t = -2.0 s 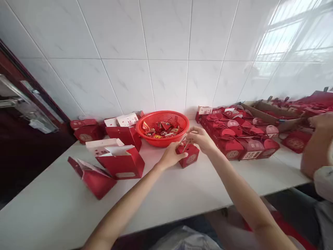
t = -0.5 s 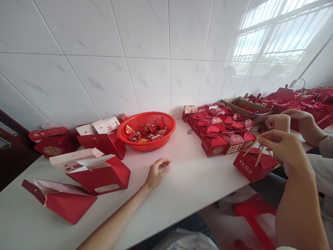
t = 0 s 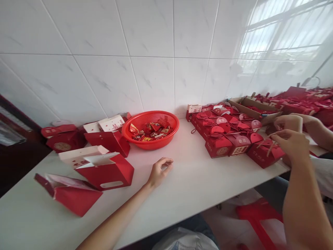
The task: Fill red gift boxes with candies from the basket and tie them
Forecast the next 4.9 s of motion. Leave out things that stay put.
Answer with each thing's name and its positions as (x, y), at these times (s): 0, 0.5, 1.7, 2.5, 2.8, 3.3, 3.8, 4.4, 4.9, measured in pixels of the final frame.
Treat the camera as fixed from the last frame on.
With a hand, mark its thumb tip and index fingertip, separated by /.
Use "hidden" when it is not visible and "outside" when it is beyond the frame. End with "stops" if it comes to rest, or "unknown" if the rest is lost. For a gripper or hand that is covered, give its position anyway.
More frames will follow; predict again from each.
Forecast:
red gift box with rope handles: (265, 153) (253, 152) (253, 152) (253, 152) (253, 152) hidden hidden hidden hidden
red gift box with window: (108, 172) (108, 172) (155, 166) stops
handful of wrapped candies: hidden hidden hidden hidden hidden hidden hidden (162, 129) (163, 120)
left hand: (173, 165)/(174, 163) (135, 159)/(145, 158) (153, 142)/(156, 142) (156, 146)/(158, 139) (158, 138)/(159, 136) (159, 127)/(158, 126) (161, 125)/(160, 121) (157, 125)/(152, 125) (163, 124)/(162, 126)
right hand: (269, 134)/(273, 139) (241, 131)/(243, 130) (158, 171)/(159, 158) (165, 124)/(165, 125) (162, 121)/(161, 121) (161, 129)/(159, 124) (158, 130)/(161, 130) (160, 129)/(162, 129) (160, 117)/(164, 120)

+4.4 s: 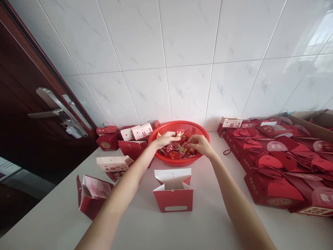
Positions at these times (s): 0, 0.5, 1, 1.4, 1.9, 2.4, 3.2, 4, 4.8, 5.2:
handful of wrapped candies: (189, 145) (191, 136) (200, 137) (201, 136) (202, 136) (202, 136) (196, 136) (199, 135) (201, 136) (202, 135)
left hand: (185, 140)/(179, 139) (191, 142)/(189, 142) (185, 152)/(187, 147) (181, 148)/(184, 143) (190, 157)/(194, 155) (182, 138)/(188, 139) (194, 129)/(185, 137) (180, 147)/(187, 147) (185, 136)/(189, 137) (188, 139)/(190, 135)
right hand: (187, 145)/(189, 145) (189, 133)/(192, 136) (199, 130)/(198, 132) (200, 129)/(198, 130) (201, 131)/(201, 130) (202, 130)/(200, 130) (187, 138)/(190, 134) (196, 132)/(196, 131) (199, 131)/(198, 131) (201, 129)/(201, 129)

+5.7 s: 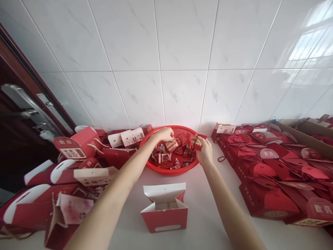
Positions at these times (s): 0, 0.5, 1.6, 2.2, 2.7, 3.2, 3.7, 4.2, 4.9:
right hand: (197, 136)/(197, 136) (199, 134)/(199, 136) (191, 137)/(192, 137) (189, 139)/(192, 137) (189, 141)/(193, 138) (195, 140)/(198, 137) (198, 139)/(201, 136) (197, 139)/(201, 136) (197, 136)/(198, 135)

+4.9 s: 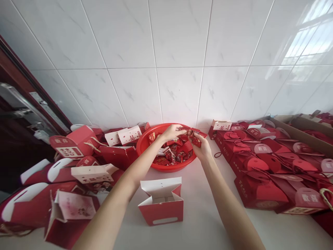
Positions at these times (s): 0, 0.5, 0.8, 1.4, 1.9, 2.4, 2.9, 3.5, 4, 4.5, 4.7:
handful of wrapped candies: (195, 136) (187, 137) (190, 138) (190, 139) (190, 140) (191, 140) (185, 136) (192, 135) (192, 135) (192, 135) (188, 136)
left hand: (188, 133)/(187, 134) (180, 130)/(178, 133) (176, 136)/(175, 140) unknown
right hand: (193, 133)/(194, 132) (185, 135)/(186, 133) (186, 135)/(188, 133) (189, 135)/(190, 134) (188, 133)/(189, 134) (189, 131)/(189, 133) (187, 130)/(185, 131) (193, 127)/(194, 131) stops

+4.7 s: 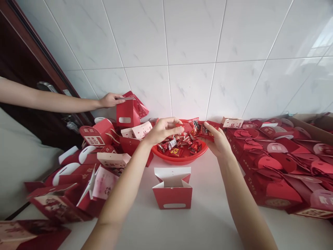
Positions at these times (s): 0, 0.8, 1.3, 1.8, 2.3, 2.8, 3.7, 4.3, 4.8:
red gift box with window: (173, 192) (178, 186) (182, 183) (186, 182) (186, 181) (186, 181) (186, 180) (185, 176) (195, 183)
handful of wrapped candies: (198, 129) (198, 145) (195, 157) (192, 156) (187, 151) (185, 173) hidden hidden hidden
left hand: (185, 132)/(181, 129) (171, 182)/(177, 166) (176, 183)/(187, 159) (180, 182)/(192, 163) (179, 180)/(192, 160) (178, 181)/(190, 162) (181, 173)/(189, 156) (178, 162)/(183, 145) (185, 165)/(186, 146)
right hand: (203, 121)/(202, 124) (193, 144)/(190, 144) (188, 163)/(183, 164) (181, 163)/(181, 160) (188, 153)/(187, 155) (187, 167)/(177, 163) (191, 161)/(182, 159) (198, 169)/(192, 145) (203, 165)/(203, 165)

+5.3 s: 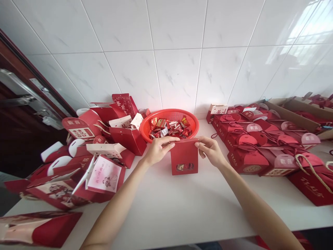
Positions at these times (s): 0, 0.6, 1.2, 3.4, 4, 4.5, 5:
red gift box with window: (185, 157) (182, 157) (183, 158) (331, 152) hidden hidden hidden
red gift box with pink picture panel: (101, 178) (101, 178) (101, 178) (101, 178) (101, 178) (113, 180) (171, 164)
left hand: (176, 143)/(180, 139) (177, 147)/(178, 139) (177, 147)/(179, 143) (183, 159)/(186, 157) (111, 164)/(115, 156) (97, 174)/(102, 170) (160, 144)/(168, 150)
right hand: (196, 143)/(193, 143) (193, 144)/(193, 146) (193, 145)/(190, 143) outside (207, 149)/(206, 151) (185, 164)/(184, 164) (184, 164)/(176, 156)

